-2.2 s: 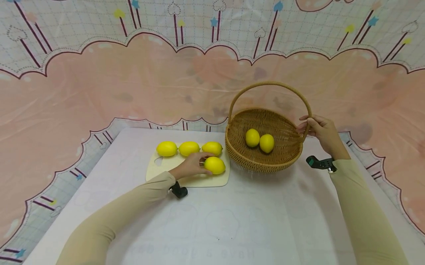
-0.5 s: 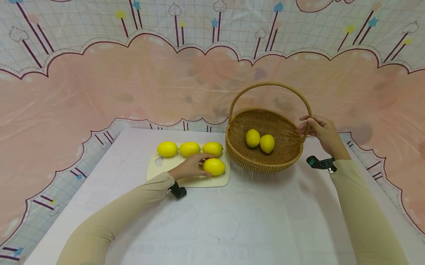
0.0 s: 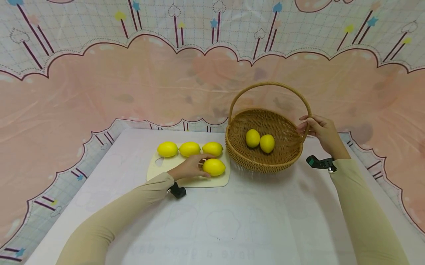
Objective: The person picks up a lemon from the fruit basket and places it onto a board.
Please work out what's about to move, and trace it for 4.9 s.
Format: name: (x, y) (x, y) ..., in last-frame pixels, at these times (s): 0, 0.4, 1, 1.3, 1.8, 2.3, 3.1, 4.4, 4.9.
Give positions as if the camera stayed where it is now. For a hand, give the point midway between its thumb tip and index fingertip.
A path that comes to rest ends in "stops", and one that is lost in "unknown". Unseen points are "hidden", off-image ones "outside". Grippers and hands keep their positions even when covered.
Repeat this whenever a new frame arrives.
yellow lemon: (267, 144) (267, 144) (267, 144) (267, 144) (267, 144) (267, 144) (267, 143) (267, 152) (266, 152)
left hand: (209, 167) (208, 162) (231, 134) (254, 129) (267, 128) (266, 136) (266, 139) (262, 152) (261, 152)

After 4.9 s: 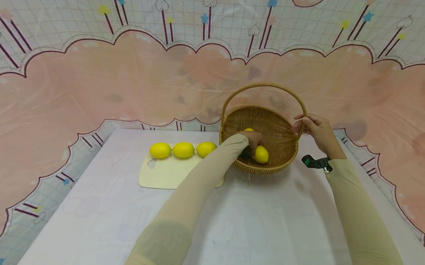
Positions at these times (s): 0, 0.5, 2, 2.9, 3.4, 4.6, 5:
yellow lemon: (260, 154) (262, 155) (265, 152) (268, 146) (272, 136) (260, 120) (255, 120)
left hand: (256, 153) (256, 155) (260, 153) (263, 147) (268, 136) (257, 120) (252, 120)

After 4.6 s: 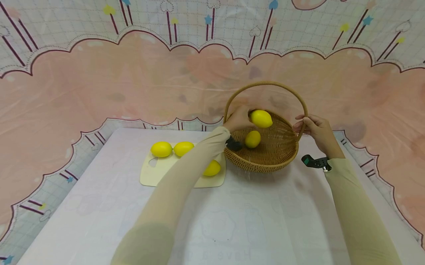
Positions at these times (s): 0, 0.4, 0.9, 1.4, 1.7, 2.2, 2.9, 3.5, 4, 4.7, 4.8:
yellow lemon: (261, 119) (257, 119) (244, 121) (220, 132) (205, 140) (187, 154) (183, 166) stops
left hand: (257, 120) (254, 119) (241, 121) (216, 132) (201, 140) (183, 154) (180, 167) stops

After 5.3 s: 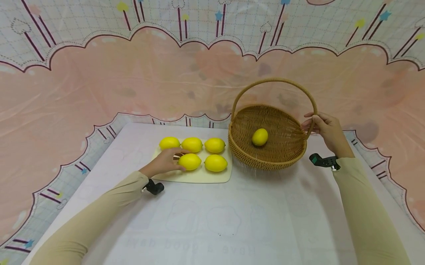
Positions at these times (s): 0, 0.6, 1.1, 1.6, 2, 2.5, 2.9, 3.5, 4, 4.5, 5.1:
yellow lemon: (260, 137) (260, 137) (260, 137) (260, 137) (260, 137) (260, 137) (260, 137) (260, 137) (261, 136) (268, 140) (270, 143)
left hand: (184, 161) (184, 160) (185, 153) (206, 133) (233, 124) (254, 124) (261, 124) (260, 130) (257, 134) (261, 138) (263, 140)

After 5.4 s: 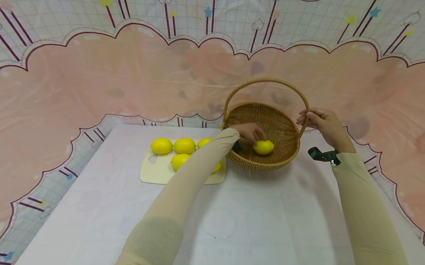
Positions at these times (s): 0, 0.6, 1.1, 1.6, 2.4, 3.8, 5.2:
yellow lemon: (264, 147) (257, 154) (256, 155) (257, 155) (257, 155) (259, 117) (187, 137)
left hand: (257, 143) (255, 148) (252, 153) (250, 155) (253, 154) (255, 116) (181, 137)

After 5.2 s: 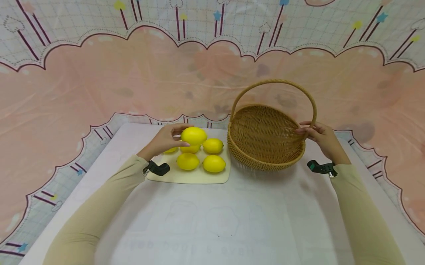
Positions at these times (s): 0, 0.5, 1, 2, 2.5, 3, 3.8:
yellow lemon: (194, 136) (175, 144) (163, 155) (161, 160) (162, 160) (161, 162) hidden
left hand: (188, 136) (169, 143) (156, 154) (155, 159) stops

